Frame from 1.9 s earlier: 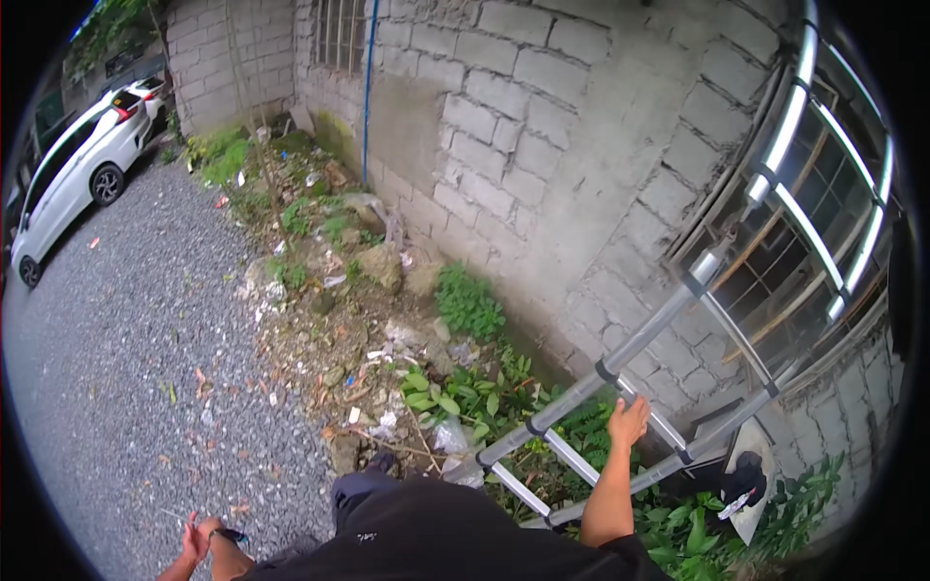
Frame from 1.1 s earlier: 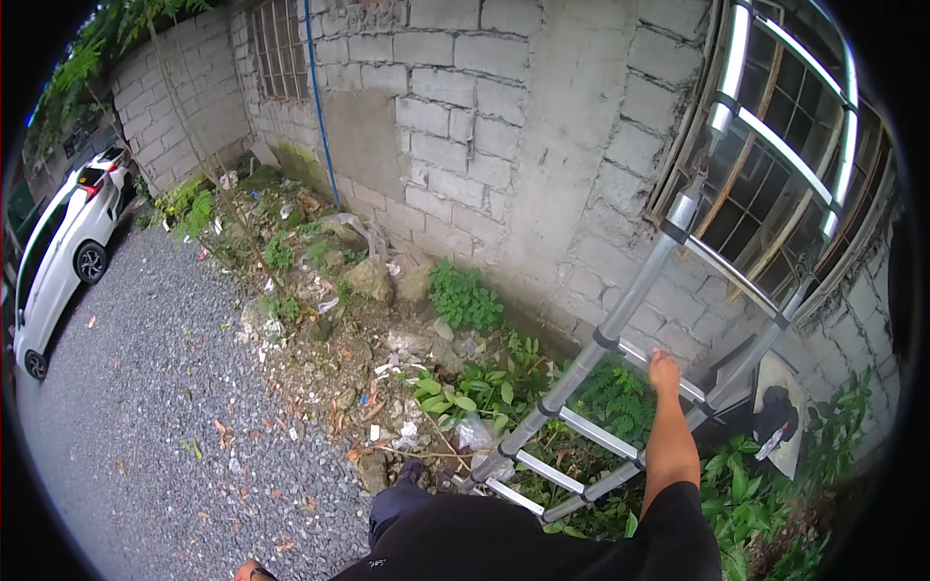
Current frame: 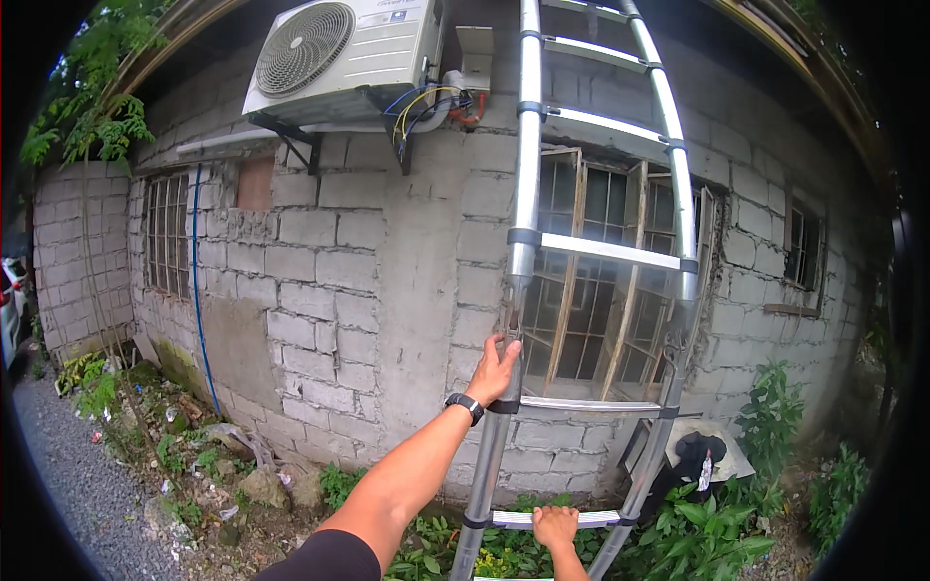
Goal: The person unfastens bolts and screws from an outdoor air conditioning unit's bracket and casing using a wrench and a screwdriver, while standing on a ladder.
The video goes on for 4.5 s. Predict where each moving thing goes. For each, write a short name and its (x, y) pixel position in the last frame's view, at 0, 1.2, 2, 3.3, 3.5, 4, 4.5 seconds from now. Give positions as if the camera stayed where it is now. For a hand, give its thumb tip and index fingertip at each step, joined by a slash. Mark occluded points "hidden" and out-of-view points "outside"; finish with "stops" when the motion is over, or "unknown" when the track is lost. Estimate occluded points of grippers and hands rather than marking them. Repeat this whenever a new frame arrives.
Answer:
silver telescopic ladder: (599, 334) (611, 338) (567, 343) (466, 348) (447, 343) (439, 344) (411, 347)
left hand: (516, 344)/(498, 335) (535, 350)/(518, 331) (475, 362)/(461, 331) (368, 398)/(374, 382) (322, 386)/(338, 370) (280, 384)/(310, 370) (227, 382)/(256, 377)
right hand: (537, 511)/(544, 516) (521, 580)/(509, 580) outside outside outside outside outside

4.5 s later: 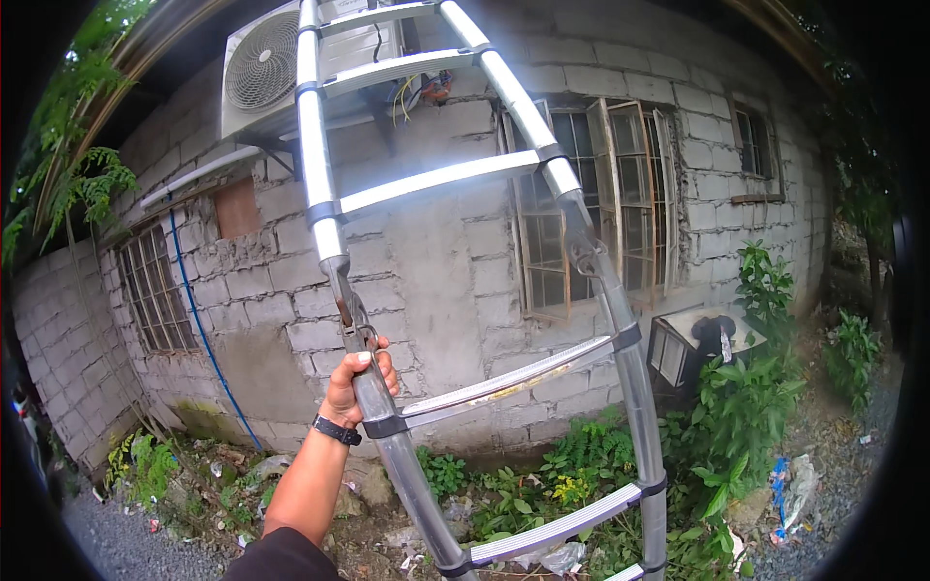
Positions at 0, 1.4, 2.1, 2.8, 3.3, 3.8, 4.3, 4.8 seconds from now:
silver telescopic ladder: (472, 290) (359, 305) (338, 321) (328, 302) (317, 325) (299, 313) (312, 316) (352, 307)
left hand: (363, 357)/(384, 342) (252, 352)/(275, 343) (265, 358)/(283, 356) (250, 328)/(268, 328) (240, 311)/(264, 310) (224, 295)/(242, 291) (235, 310)/(255, 309) (268, 336)/(281, 335)
right hand: outside outside outside/(395, 580) (369, 553)/(374, 548) (373, 548)/(376, 559) (339, 515)/(347, 525) (370, 525)/(372, 532) (404, 539)/(408, 541)

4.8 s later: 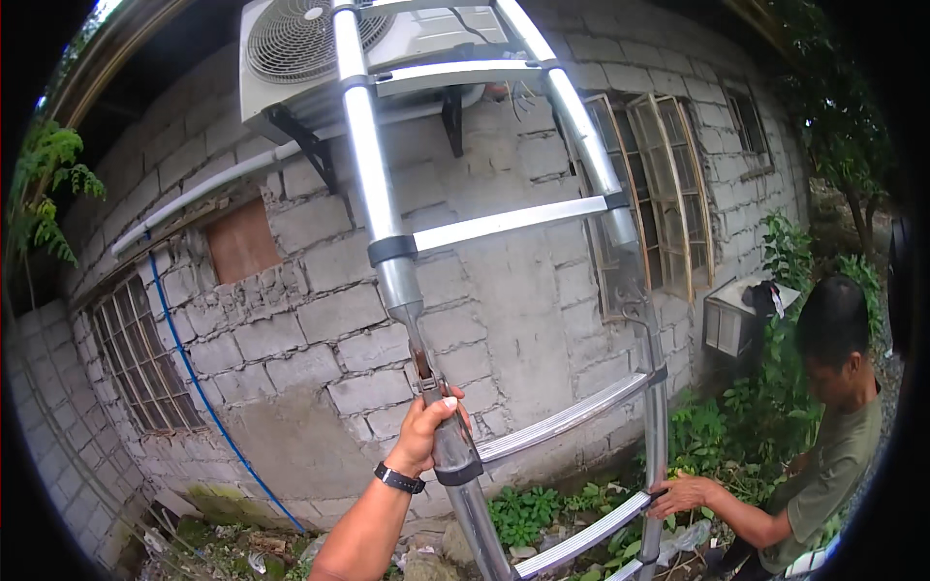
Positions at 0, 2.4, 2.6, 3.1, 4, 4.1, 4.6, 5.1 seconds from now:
silver adjustable wrench: (752, 424) (752, 424) (752, 424) (752, 424) (752, 424) (752, 424) (747, 273) (694, 164)
left hand: (450, 400)/(460, 392) (441, 416)/(424, 421) (448, 421)/(434, 430) (441, 447)/(413, 442) (438, 465)/(422, 471) (442, 463)/(426, 465) (265, 127)/(271, 128) (354, 64)/(357, 58)
right hand: (600, 580)/(600, 580) (630, 373)/(647, 348) (627, 381)/(641, 360) (584, 224)/(601, 221) (638, 249)/(658, 248) (701, 286)/(723, 273) (737, 284)/(748, 260) (690, 158)/(685, 163)

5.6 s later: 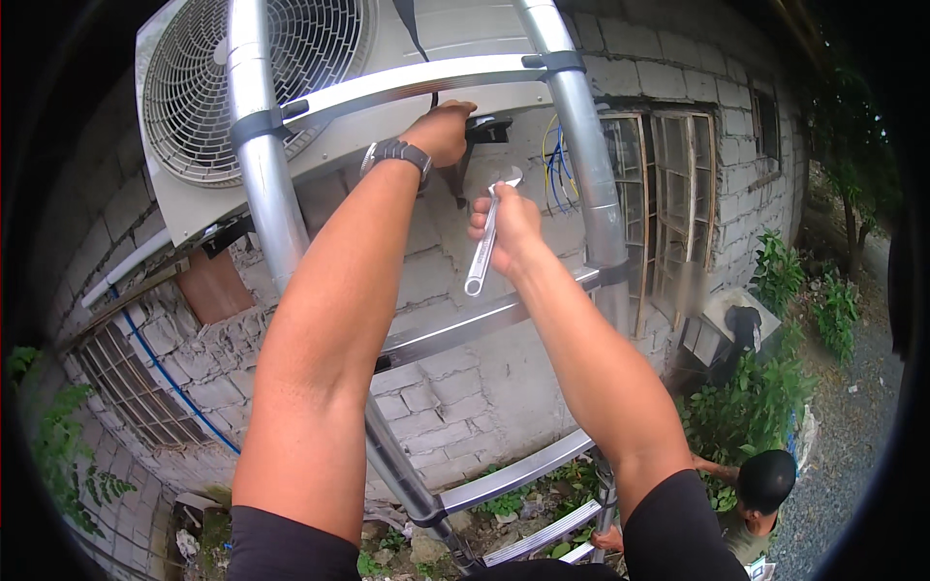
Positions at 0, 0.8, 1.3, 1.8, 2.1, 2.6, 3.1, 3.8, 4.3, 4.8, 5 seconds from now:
silver adjustable wrench: (488, 232) (475, 191) (475, 190) (465, 180) (456, 177) (468, 159) (467, 163) (486, 188) (481, 184) (475, 176) (472, 173)
left hand: (451, 125)/(472, 107) (465, 141)/(497, 120) (461, 141)/(497, 120) (466, 143)/(496, 122) (460, 136)/(484, 129) (469, 130)/(476, 131) (495, 124)/(497, 122) (495, 121)/(494, 120) (495, 118)/(481, 130) (493, 125)/(487, 125) (498, 122)/(493, 120)
right hand: (496, 181)/(487, 192) (484, 137)/(476, 147) (482, 140)/(475, 145) (479, 139)/(467, 142) (460, 138)/(474, 151) (442, 149)/(470, 154) (460, 159)/(469, 159) (486, 147)/(477, 147) (485, 145)/(474, 148) (477, 142)/(465, 145) (475, 144)/(463, 141)

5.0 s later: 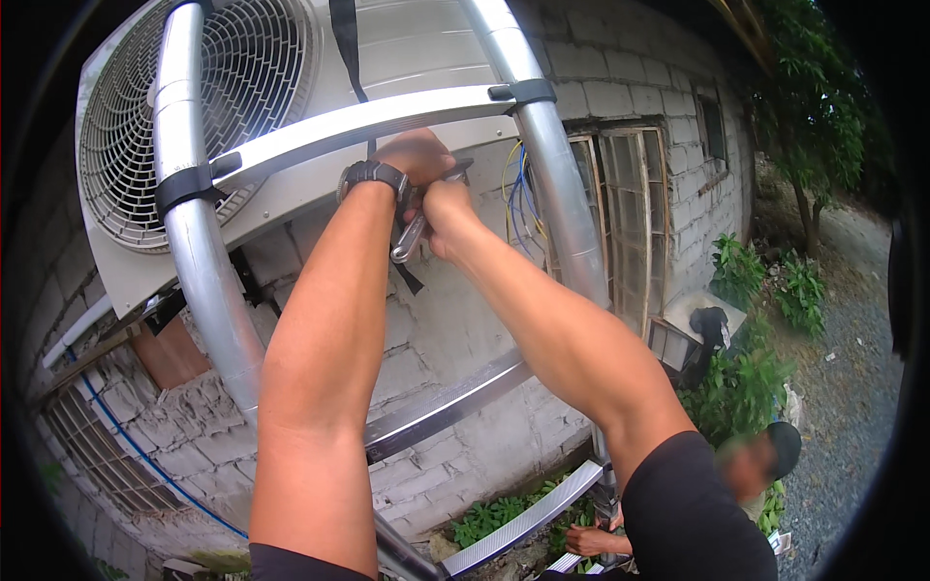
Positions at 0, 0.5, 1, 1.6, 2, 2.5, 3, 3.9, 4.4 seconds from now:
silver adjustable wrench: (424, 221) (422, 200) (427, 214) (437, 229) (427, 210) (427, 205) (426, 230) (421, 214) (419, 221)
right hand: (426, 189)/(413, 187) (349, 206)/(374, 200) (405, 206)/(402, 212) (427, 189)/(423, 208) (406, 183)/(394, 185) (394, 199)/(398, 206) (428, 190)/(416, 200) (419, 178)/(413, 186) (409, 178)/(413, 185)

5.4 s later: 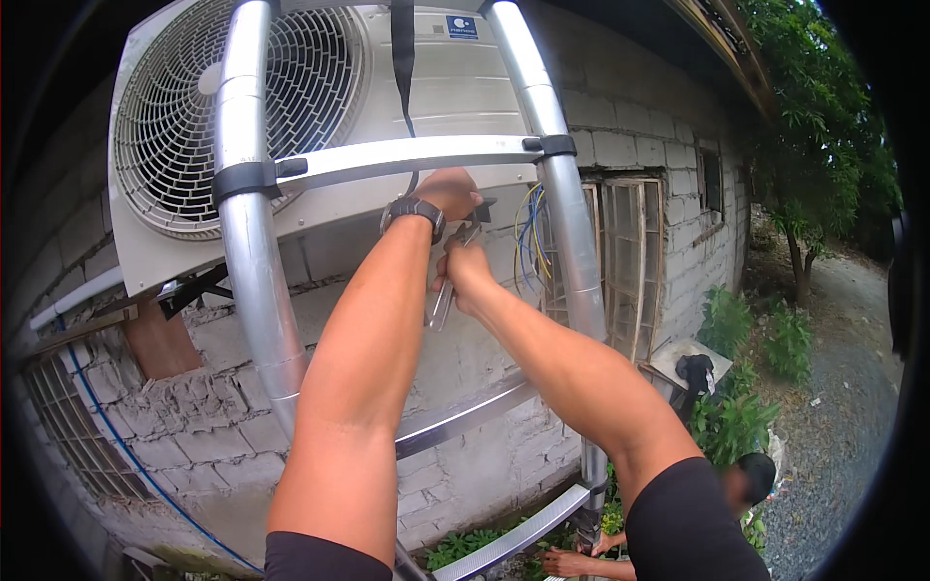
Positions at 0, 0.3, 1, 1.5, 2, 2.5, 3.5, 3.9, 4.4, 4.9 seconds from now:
silver adjustable wrench: (450, 276) (470, 266) (445, 235) (513, 200) (501, 190) (491, 182) (482, 187) (513, 167) (526, 168) (515, 170)
left hand: (475, 200)/(471, 198) (482, 196)/(475, 194) (493, 193)/(485, 190) (450, 207)/(458, 214) (480, 208)/(478, 210) (483, 202)/(478, 206) (475, 199)/(474, 194) (484, 185)/(479, 193) (485, 189)/(477, 194) (480, 195)/(476, 193)
right hand: (448, 243)/(441, 248) (464, 230)/(456, 237) (394, 226)/(404, 230) (498, 201)/(504, 198) (475, 184)/(475, 198) (468, 189)/(473, 196) (463, 183)/(478, 188) (481, 172)/(486, 177) (498, 169)/(502, 177) (488, 170)/(489, 180)

